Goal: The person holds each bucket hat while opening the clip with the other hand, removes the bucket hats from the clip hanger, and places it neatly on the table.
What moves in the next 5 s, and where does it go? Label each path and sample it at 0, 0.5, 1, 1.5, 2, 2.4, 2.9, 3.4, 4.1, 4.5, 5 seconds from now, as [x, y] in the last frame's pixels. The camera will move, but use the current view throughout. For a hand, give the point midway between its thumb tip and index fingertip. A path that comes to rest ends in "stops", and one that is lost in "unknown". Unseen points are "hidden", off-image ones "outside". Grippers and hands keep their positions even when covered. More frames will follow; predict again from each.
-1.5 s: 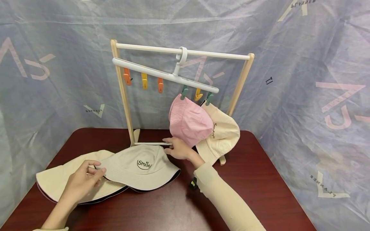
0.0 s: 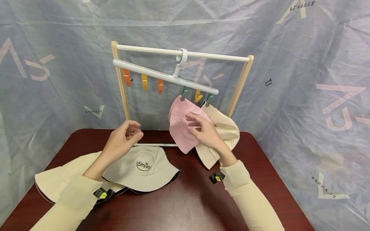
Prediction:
left hand: [142, 130] [155, 118] [163, 111] [168, 109] [172, 109] stops
right hand: [187, 122] [192, 116] [195, 111] [196, 110] [196, 111] [197, 111] [193, 105] [189, 98] [184, 90] stops

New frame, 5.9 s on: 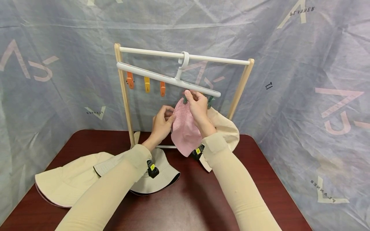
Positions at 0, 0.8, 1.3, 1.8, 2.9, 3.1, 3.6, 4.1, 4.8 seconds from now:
left hand: [176, 112] [176, 113] [176, 113] [174, 116] [170, 120] [168, 120] [166, 122] [165, 123] [164, 124]

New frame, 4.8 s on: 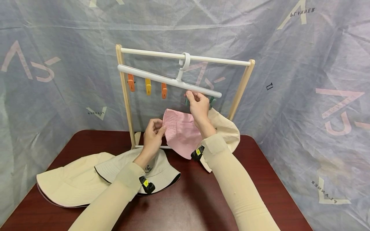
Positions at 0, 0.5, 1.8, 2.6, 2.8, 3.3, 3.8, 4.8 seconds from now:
right hand: [187, 91] [188, 91] [190, 92] [191, 92] [191, 93] [192, 100] [206, 112] [212, 135]

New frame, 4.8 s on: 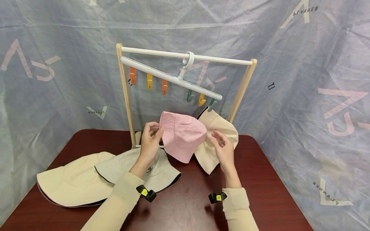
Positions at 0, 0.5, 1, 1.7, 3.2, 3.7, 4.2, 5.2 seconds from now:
pink bucket hat: [182, 135] [181, 136] [181, 138] [180, 139] [182, 141] [182, 142] [182, 144] [184, 151]
left hand: [161, 127] [160, 129] [159, 131] [159, 133] [159, 134] [157, 134] [156, 134] [154, 147]
right hand: [213, 134] [211, 138] [208, 140] [204, 142] [205, 143] stops

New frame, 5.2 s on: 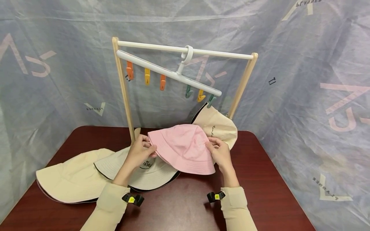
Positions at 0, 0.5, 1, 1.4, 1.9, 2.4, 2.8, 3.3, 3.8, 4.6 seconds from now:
pink bucket hat: [183, 148] [184, 150] [189, 153] [189, 157] [190, 160] [191, 163] stops
left hand: [153, 144] [152, 145] [156, 148] [159, 154] [160, 156] [160, 160] [161, 162] stops
right hand: [206, 141] [208, 142] [210, 142] [209, 145] [208, 146] stops

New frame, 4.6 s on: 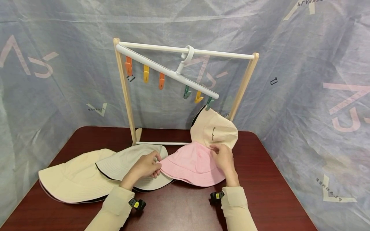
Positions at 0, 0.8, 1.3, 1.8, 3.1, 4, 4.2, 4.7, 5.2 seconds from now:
left hand: [160, 164] [162, 153] [170, 140] [180, 129] [197, 116] [202, 113] stops
right hand: [211, 149] [215, 141] [215, 136] [217, 129] [221, 112] [220, 110] [220, 110] [219, 108] [214, 104]

